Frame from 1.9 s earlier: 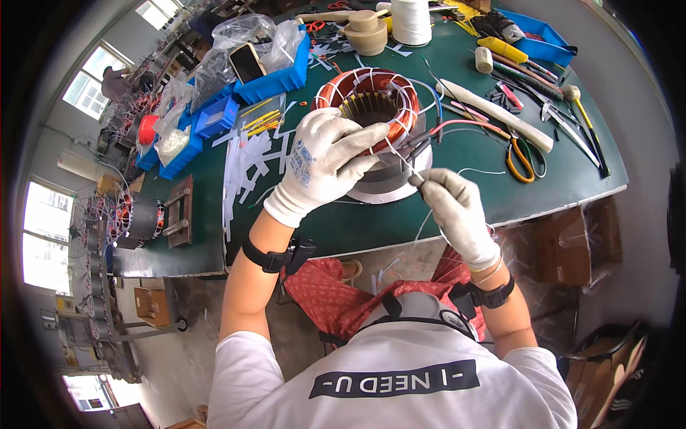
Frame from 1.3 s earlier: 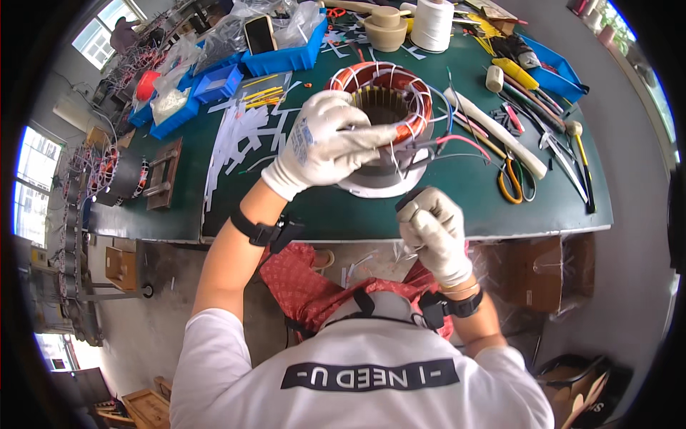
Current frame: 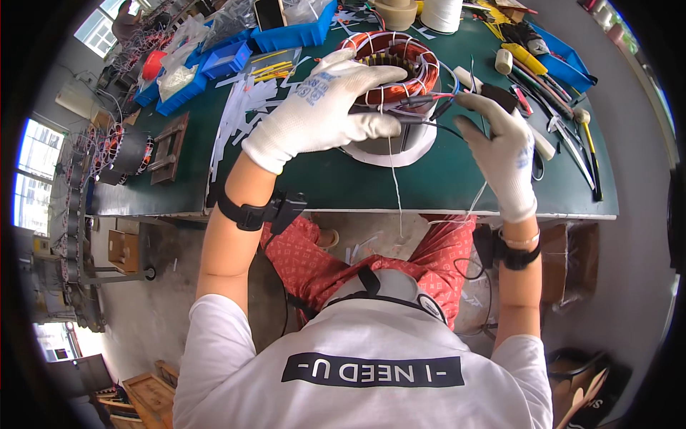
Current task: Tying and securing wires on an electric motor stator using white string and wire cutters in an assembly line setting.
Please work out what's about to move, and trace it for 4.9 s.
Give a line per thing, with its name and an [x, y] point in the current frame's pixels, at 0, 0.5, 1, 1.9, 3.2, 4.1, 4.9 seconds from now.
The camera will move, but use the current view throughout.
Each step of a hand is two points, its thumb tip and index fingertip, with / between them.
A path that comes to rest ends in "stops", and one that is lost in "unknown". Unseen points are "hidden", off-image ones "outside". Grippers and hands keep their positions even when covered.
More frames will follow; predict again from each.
left hand: [393, 136]/[399, 77] [407, 124]/[411, 93] [399, 117]/[410, 99] [397, 111]/[403, 92] [383, 119]/[382, 100] [367, 113]/[371, 104] [369, 115]/[374, 105]
right hand: [464, 120]/[463, 101] [428, 114]/[429, 99] [432, 114]/[436, 90] [444, 100]/[436, 79] [408, 117]/[402, 90] [430, 125]/[424, 104] [434, 113]/[423, 94]

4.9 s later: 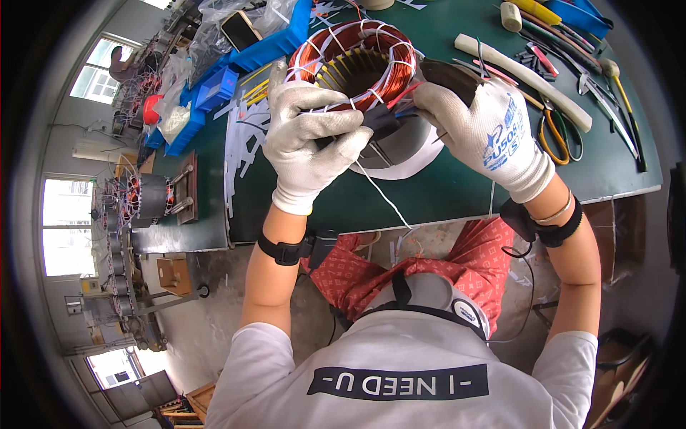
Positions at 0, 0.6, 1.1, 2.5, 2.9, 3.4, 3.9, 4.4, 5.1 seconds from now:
white lacing string: [382, 193] [382, 193] [382, 193] [382, 193] [389, 193] [385, 201] [420, 187] [395, 199] [396, 197]
motor stator with copper windings: [364, 94] [364, 99] [361, 113] [371, 98] [372, 98] [366, 97] [362, 101] [354, 106] [375, 102]
bundle of colored lead wires with black sleeves: [394, 109] [380, 112] [383, 116] [403, 105] [411, 104] [419, 101] hidden hidden hidden
left hand: [354, 131]/[351, 124] [360, 126]/[359, 119] [370, 143]/[363, 80] [369, 128]/[362, 120] [372, 126]/[370, 120] [379, 125]/[377, 118] [379, 124]/[375, 117] [383, 128]/[378, 120] [370, 124]/[362, 119]
right hand: [431, 112]/[410, 92] [403, 131]/[365, 124] [419, 117]/[372, 118] [490, 124]/[474, 102] [607, 244]/[612, 220] [401, 162]/[385, 151] [410, 137]/[366, 85] [360, 159]/[365, 86] [392, 147]/[386, 103]

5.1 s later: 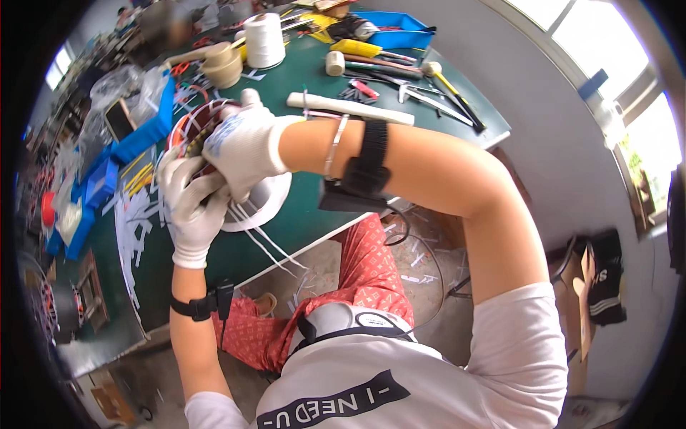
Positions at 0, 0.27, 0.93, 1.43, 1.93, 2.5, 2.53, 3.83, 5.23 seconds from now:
white lacing string: [263, 236] [265, 239] [263, 230] [247, 213] [348, 222] [297, 212] [302, 208] [328, 209] [296, 243]
right hand: [247, 196]/[237, 164] [245, 196]/[233, 166] [223, 209]/[208, 140] [264, 220]/[254, 199] [478, 335]/[480, 331] [339, 258]/[338, 263] [360, 256]/[361, 264] [418, 285]/[419, 279] [451, 274]/[448, 273]

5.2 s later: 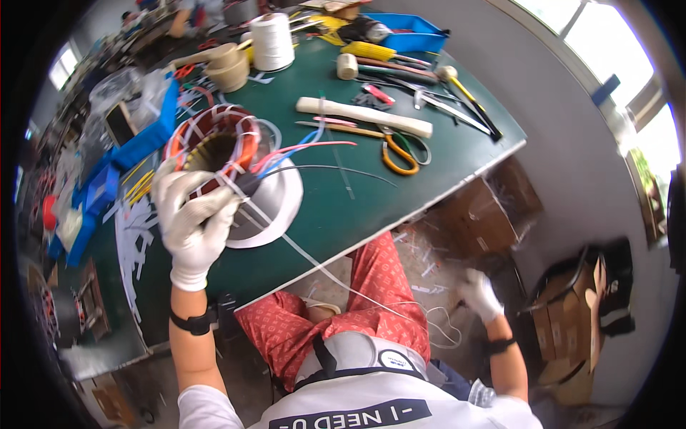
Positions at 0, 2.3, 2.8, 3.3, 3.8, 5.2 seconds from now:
white lacing string: [305, 255] [258, 220] [264, 210] [260, 211] [259, 188] [279, 221]
motor stator with copper windings: [230, 172] [242, 172] [246, 171] [236, 173] [227, 178] [232, 175]
left hand: [234, 200]/[228, 194] [231, 200]/[254, 188] [249, 219]/[252, 183] [250, 194]/[239, 132] [250, 192]/[237, 174] [240, 200]/[213, 145]
right hand: [465, 288]/[463, 287] [273, 239]/[255, 247] [292, 240]/[271, 248] [283, 252]/[266, 260] [284, 181]/[271, 173] [341, 275]/[303, 248]

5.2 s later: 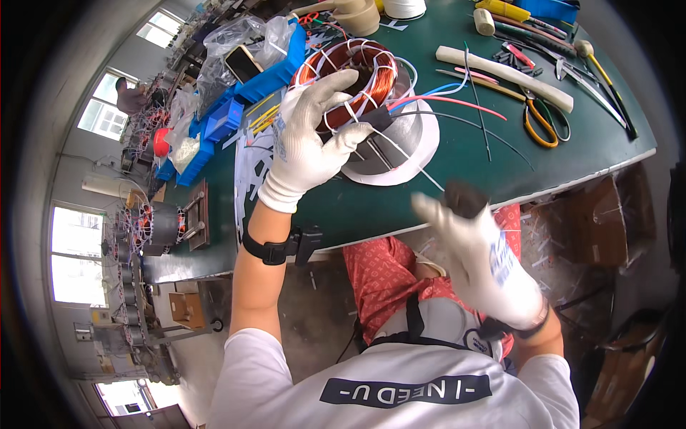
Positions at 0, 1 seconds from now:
white lacing string: [409, 161] [424, 173]
left hand: [371, 134]/[344, 76] [374, 134]/[290, 46]
right hand: [461, 233]/[430, 194] [396, 112]/[360, 81]

